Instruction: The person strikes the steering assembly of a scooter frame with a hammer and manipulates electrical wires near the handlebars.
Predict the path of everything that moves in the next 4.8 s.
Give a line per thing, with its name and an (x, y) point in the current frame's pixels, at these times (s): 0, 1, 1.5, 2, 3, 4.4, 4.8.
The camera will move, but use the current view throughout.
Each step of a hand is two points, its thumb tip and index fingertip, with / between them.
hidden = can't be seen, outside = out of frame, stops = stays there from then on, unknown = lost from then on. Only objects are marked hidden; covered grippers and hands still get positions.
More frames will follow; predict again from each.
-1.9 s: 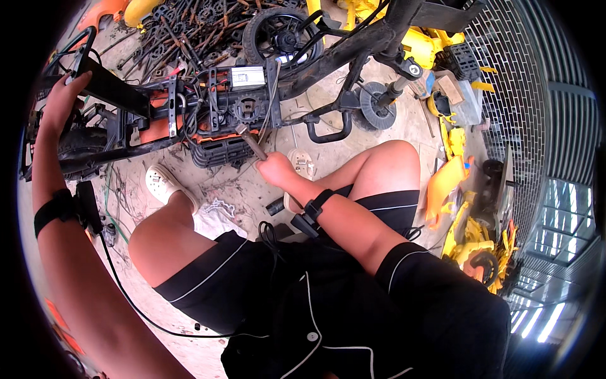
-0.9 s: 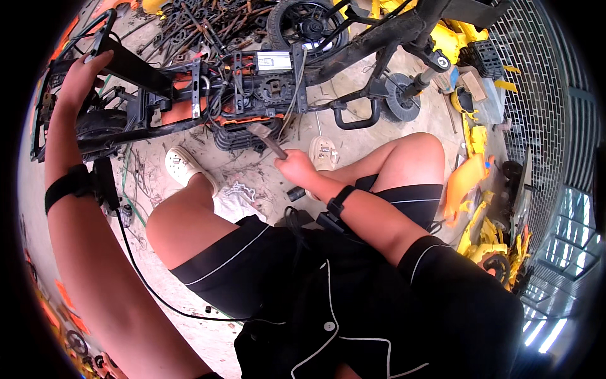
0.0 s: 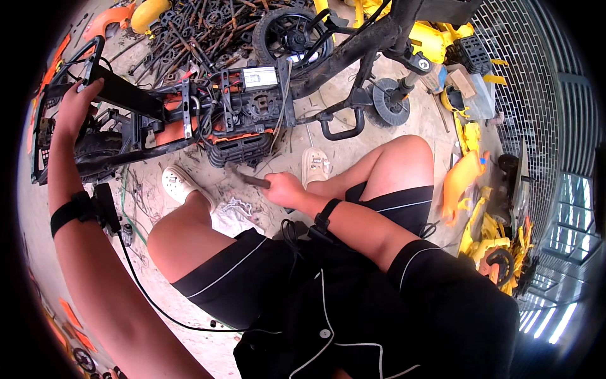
hammer: (254, 181) (269, 185) (314, 181) (390, 141) (412, 122) (408, 131) (395, 119)
black scooter frame with handlebars: (254, 107) (259, 107) (266, 115) (271, 114) (278, 108) stops
left hand: (101, 79)/(97, 89) (103, 76)/(98, 88) (100, 79)/(97, 89) (95, 88)/(91, 98) (85, 95)/(82, 104) (88, 92)/(79, 104) (87, 91)/(80, 98)
right hand: (263, 187)/(268, 186) (286, 194)/(287, 191) (319, 185)/(318, 182) (396, 159)/(396, 157) (413, 142)/(411, 141) (398, 130)/(395, 130) (386, 125)/(380, 125)

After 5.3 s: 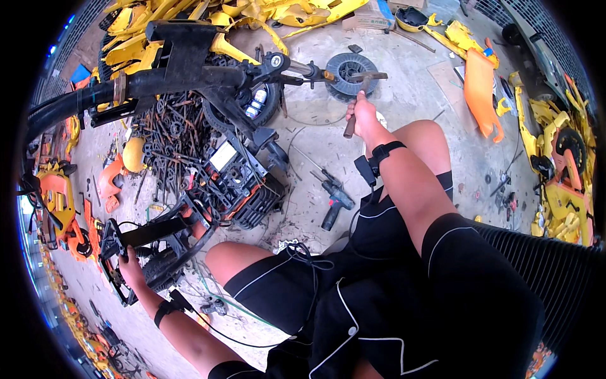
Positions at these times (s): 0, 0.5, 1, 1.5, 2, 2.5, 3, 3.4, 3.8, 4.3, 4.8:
hammer: (361, 97) (347, 102) (348, 96) (344, 101) (301, 193) (306, 201) (307, 195) (310, 198) (315, 202) (308, 226) (308, 226)
black scooter frame with handlebars: (236, 176) (235, 176) (235, 175) (235, 176) (224, 192) (220, 191) stops
left hand: (127, 245)/(126, 250) (129, 248)/(127, 254) (129, 249)/(123, 253) (131, 248)/(126, 256) (142, 261)/(135, 264) (145, 250)/(142, 255) (147, 246)/(153, 253) (139, 251)/(133, 249) (180, 225)/(159, 217) (237, 199)/(233, 188) (232, 188)/(228, 177)
right hand: (358, 91)/(351, 102) (350, 96)/(342, 104) (348, 92)/(341, 101) (340, 99)/(334, 108) (312, 197)/(310, 195) (319, 200)/(319, 197) (319, 198)/(320, 195) (326, 201)/(326, 198) (324, 208)/(323, 208) (267, 219)/(257, 214) (156, 100)/(167, 83)

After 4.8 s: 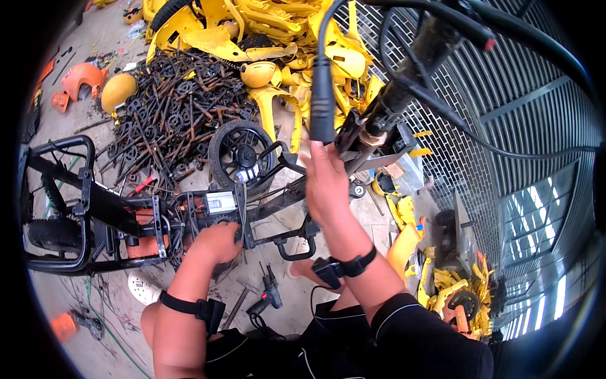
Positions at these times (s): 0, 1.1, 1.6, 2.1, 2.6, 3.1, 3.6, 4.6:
black throttle cable with plug: (530, 155) (431, 152) (464, 188) (442, 209) (496, 225) (512, 213) (520, 200) (525, 195)
black wiring harness with connectors: (322, 99) (322, 99) (322, 99) (170, 44) (213, 101) (221, 78) (215, 92) (197, 116)
left hand: (241, 245)/(235, 231) (222, 253)/(215, 240) (230, 248)/(222, 220) (247, 69)/(242, 57) (337, 129)/(338, 114) (343, 102)/(353, 82) (362, 106)/(354, 92) (301, 109)/(296, 94)
right hand: (325, 144)/(321, 133) (410, 133)/(376, 130) (376, 147)/(357, 144) (353, 179)/(336, 170) (366, 166)/(362, 160) (383, 141)/(380, 143) (368, 133)/(363, 126) (364, 149)/(353, 138)

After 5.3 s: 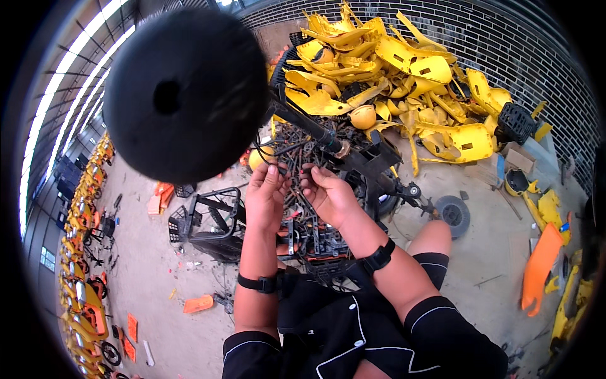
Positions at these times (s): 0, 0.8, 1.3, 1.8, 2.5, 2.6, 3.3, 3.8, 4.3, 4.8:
black throttle cable with plug: (308, 171) (308, 178) hidden hidden (313, 144) (306, 146) (285, 159) (269, 165) (248, 153) (244, 145)
black wiring harness with connectors: (277, 170) (263, 171) hidden hidden (258, 156) (257, 158) (255, 155) (262, 167) (240, 159) (247, 166)
left hand: (270, 168)/(274, 162) (267, 173)/(270, 168) (256, 175)/(260, 168) (264, 175)/(268, 168) (261, 174)/(253, 158) (264, 174)/(253, 157) (247, 155)/(250, 151) (259, 174)/(250, 165) (239, 162)/(232, 151) (244, 158)/(234, 150)
right hand: (316, 170)/(306, 168) (313, 177)/(305, 179) (329, 178)/(323, 183) (342, 178)/(343, 176) (309, 143)/(307, 140) (295, 132)/(290, 140) (278, 164)/(275, 162) (269, 167)/(261, 178) (257, 143)/(239, 159) (251, 136)/(240, 146)

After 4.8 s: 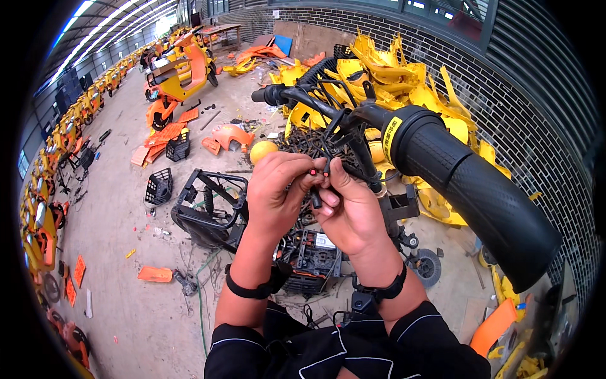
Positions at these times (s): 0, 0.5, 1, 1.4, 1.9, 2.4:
black throttle cable with plug: (328, 166) (331, 160) (326, 150) (337, 145) (340, 157) (355, 196)
black wiring harness with connectors: (314, 184) (320, 171) (301, 160) (314, 176) (306, 173) (316, 178)
left hand: (315, 175)/(313, 165) (317, 176)/(314, 166) (305, 166)/(306, 151) (313, 183)/(307, 156) (308, 180)/(308, 165) (312, 204)/(313, 186)
right hand: (341, 161)/(321, 164) (338, 152)/(327, 151) (341, 141)/(322, 143) (349, 138)/(330, 143) (352, 152)/(334, 157) (366, 193)/(359, 198)

